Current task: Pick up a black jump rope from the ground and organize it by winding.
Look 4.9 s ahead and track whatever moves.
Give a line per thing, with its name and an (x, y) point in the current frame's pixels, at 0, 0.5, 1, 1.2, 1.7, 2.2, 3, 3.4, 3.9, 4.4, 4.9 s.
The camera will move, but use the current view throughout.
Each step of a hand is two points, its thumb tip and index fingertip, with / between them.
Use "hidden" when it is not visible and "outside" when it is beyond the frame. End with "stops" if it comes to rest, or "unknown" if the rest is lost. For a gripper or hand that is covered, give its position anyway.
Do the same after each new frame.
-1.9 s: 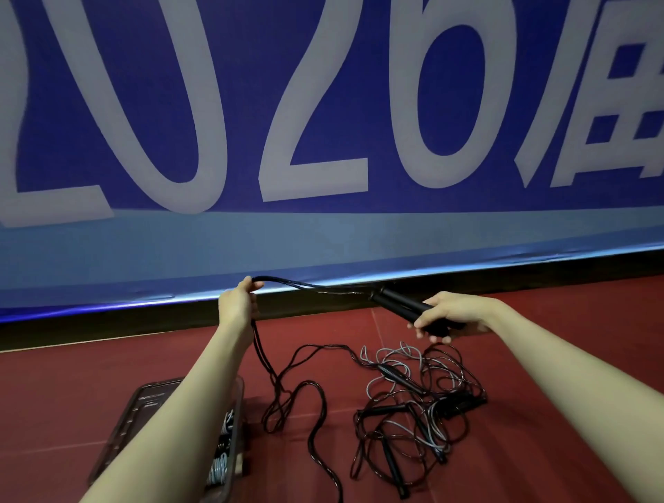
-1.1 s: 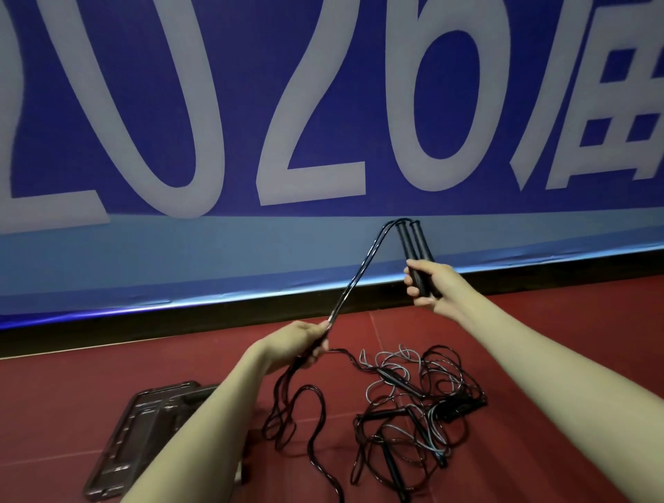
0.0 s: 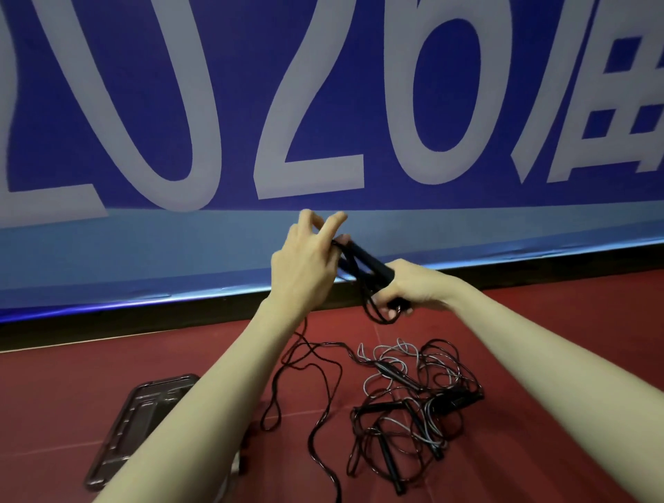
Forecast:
black jump rope: (368, 270) (344, 285) (325, 259) (322, 259) (323, 254) (338, 255) (359, 268) (348, 248) (388, 251) (331, 288) (315, 285)
left hand: (341, 234)/(341, 214) (319, 246)/(304, 270) (286, 261)/(294, 269) (285, 259)/(295, 269) (283, 249)/(288, 259) (296, 245)/(295, 259) (314, 256)/(303, 270) (329, 298)/(322, 316) (418, 306)/(392, 314) (338, 243)/(328, 249) (330, 239)/(339, 270)
right hand: (374, 306)/(378, 295) (347, 309)/(334, 291) (337, 283)/(331, 218) (325, 260)/(319, 235) (344, 239)/(358, 221) (364, 238)/(361, 245) (371, 231)/(390, 247) (369, 217)/(374, 236) (413, 224)/(420, 239) (353, 255)/(359, 262) (341, 235)/(345, 252)

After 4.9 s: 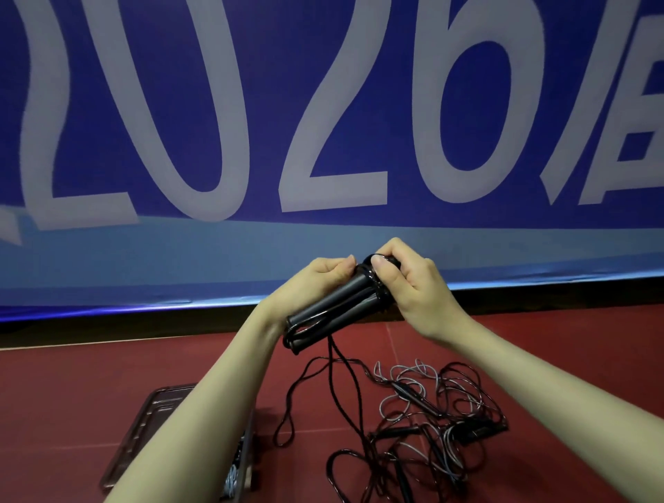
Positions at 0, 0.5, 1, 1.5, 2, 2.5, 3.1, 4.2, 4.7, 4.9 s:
black jump rope: (342, 306) (388, 242) (420, 253) (370, 299) (350, 310) (406, 229) (431, 255) (362, 296) (414, 240) (440, 242)
left hand: (359, 260)/(366, 290) (394, 269)/(400, 291) (430, 280)/(410, 293) (380, 272)/(374, 279) (370, 281)/(360, 303) (380, 274)/(383, 307) (437, 301)/(412, 307) (373, 292)/(366, 293) (418, 300)/(418, 309) (419, 308)/(411, 313)
right hand: (371, 258)/(374, 275) (430, 217)/(429, 241) (454, 224)/(458, 242) (388, 261)/(400, 275) (370, 261)/(377, 277) (444, 218)/(446, 235) (466, 232)/(463, 252) (386, 250)/(392, 270) (451, 229)/(453, 247) (482, 231)/(485, 249)

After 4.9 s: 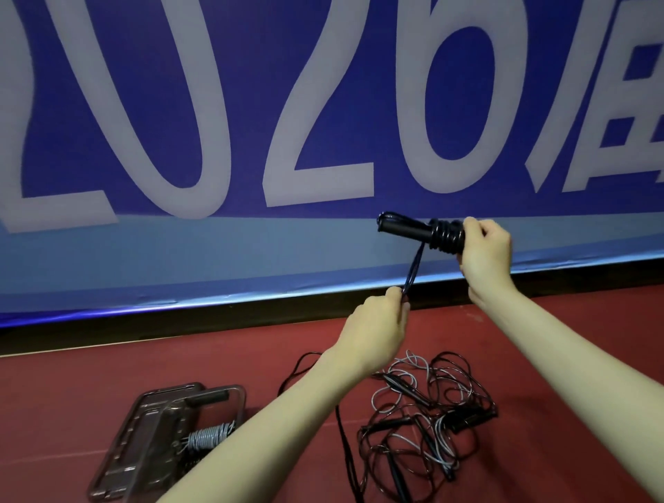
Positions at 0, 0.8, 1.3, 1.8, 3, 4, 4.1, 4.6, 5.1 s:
black jump rope: (425, 232) (390, 277) (362, 251) (359, 228) (361, 233) (372, 229) (372, 230) (366, 246) (361, 249)
left hand: (406, 301)/(398, 305) (377, 257)/(376, 265) (353, 251)/(355, 255) (347, 198)/(364, 232) (326, 196)/(336, 228) (354, 195)/(363, 229) (343, 198)/(358, 227) (334, 217)/(325, 235) (332, 213)/(322, 236)
right hand: (468, 220)/(471, 238) (414, 240)/(414, 255) (398, 222)/(402, 246) (402, 202)/(405, 220) (401, 209)/(411, 237) (391, 239)/(396, 212) (386, 240)/(387, 210) (364, 275)/(357, 220) (356, 284)/(356, 230)

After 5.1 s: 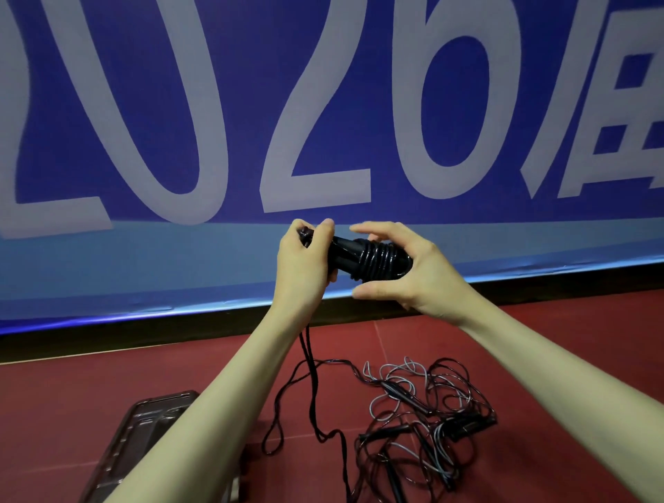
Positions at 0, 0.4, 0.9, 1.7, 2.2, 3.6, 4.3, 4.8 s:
black jump rope: (358, 256) (362, 256) (378, 238) (370, 272) (350, 308) (386, 250) (362, 300) (363, 265)
left hand: (329, 219)/(318, 243) (334, 225)/(326, 243) (349, 225)/(367, 250) (353, 276)/(363, 280) (349, 301)/(334, 297) (368, 266)/(361, 281) (352, 294)/(343, 297) (347, 247)/(339, 279)
right hand: (353, 291)/(353, 236) (364, 275)/(366, 247) (370, 254)/(378, 228) (370, 291)/(372, 263) (358, 330)/(364, 291) (384, 264)/(391, 241) (377, 317)/(365, 288) (382, 268)/(370, 247)

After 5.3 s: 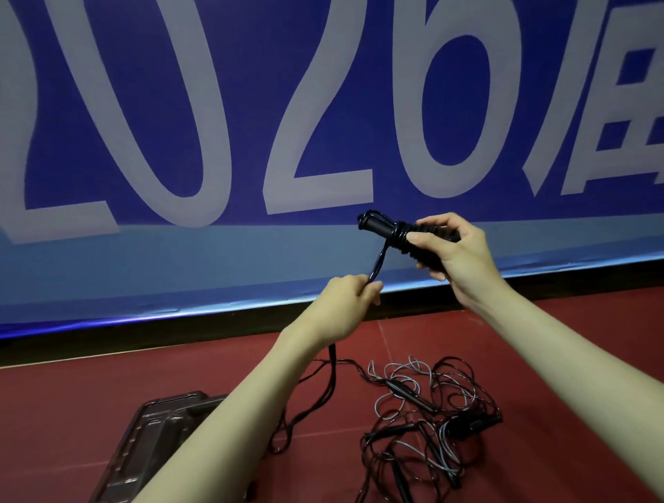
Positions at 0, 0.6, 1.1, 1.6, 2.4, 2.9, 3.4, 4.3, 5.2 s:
black jump rope: (407, 238) (387, 256) (368, 283) (365, 247) (377, 232) (380, 232) (379, 233) (392, 273) (383, 248)
left hand: (379, 281)/(374, 306) (367, 251)/(364, 248) (344, 269)/(344, 282) (344, 258)/(334, 262) (356, 207)/(376, 215) (363, 205)/(395, 230) (356, 218)/(374, 253) (358, 262)/(357, 267) (357, 251)/(373, 271)
right hand: (409, 236)/(418, 228) (389, 268)/(396, 246) (381, 297)/(375, 269) (379, 253)/(379, 230) (375, 252)/(396, 218) (378, 249)/(398, 218) (378, 248)/(397, 215) (398, 286)/(392, 264) (390, 253)/(390, 235)

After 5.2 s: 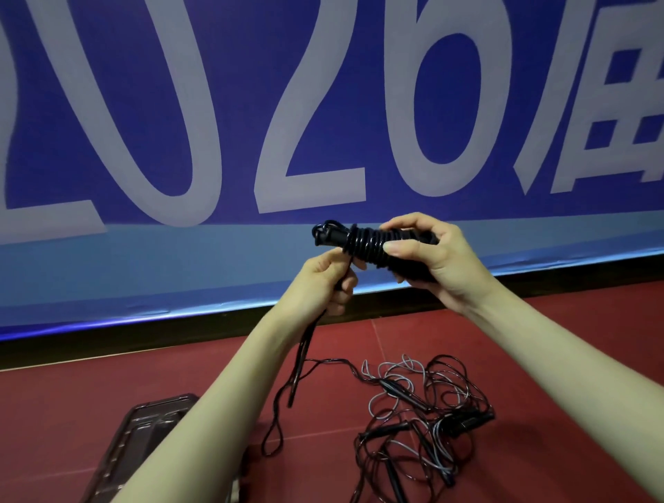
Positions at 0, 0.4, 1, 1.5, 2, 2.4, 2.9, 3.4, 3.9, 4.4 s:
black jump rope: (376, 247) (398, 232) (380, 297) (386, 270) (391, 235) (379, 240) (369, 252) (376, 250) (373, 285) (368, 321)
left hand: (349, 249)/(365, 270) (376, 275)/(363, 295) (354, 279)/(346, 289) (358, 258)/(358, 270) (346, 242)/(361, 237) (334, 227)/(350, 234) (335, 231)/(336, 253) (340, 225)/(339, 257) (315, 237)/(319, 261) (311, 228)/(320, 243)
right hand: (382, 252)/(382, 233) (406, 230)/(413, 225) (389, 303)/(380, 283) (411, 273)/(391, 255) (395, 243)/(400, 218) (380, 263)/(393, 235) (376, 275)/(361, 216) (365, 267)/(370, 219) (372, 305)/(355, 269) (370, 339)/(346, 313)

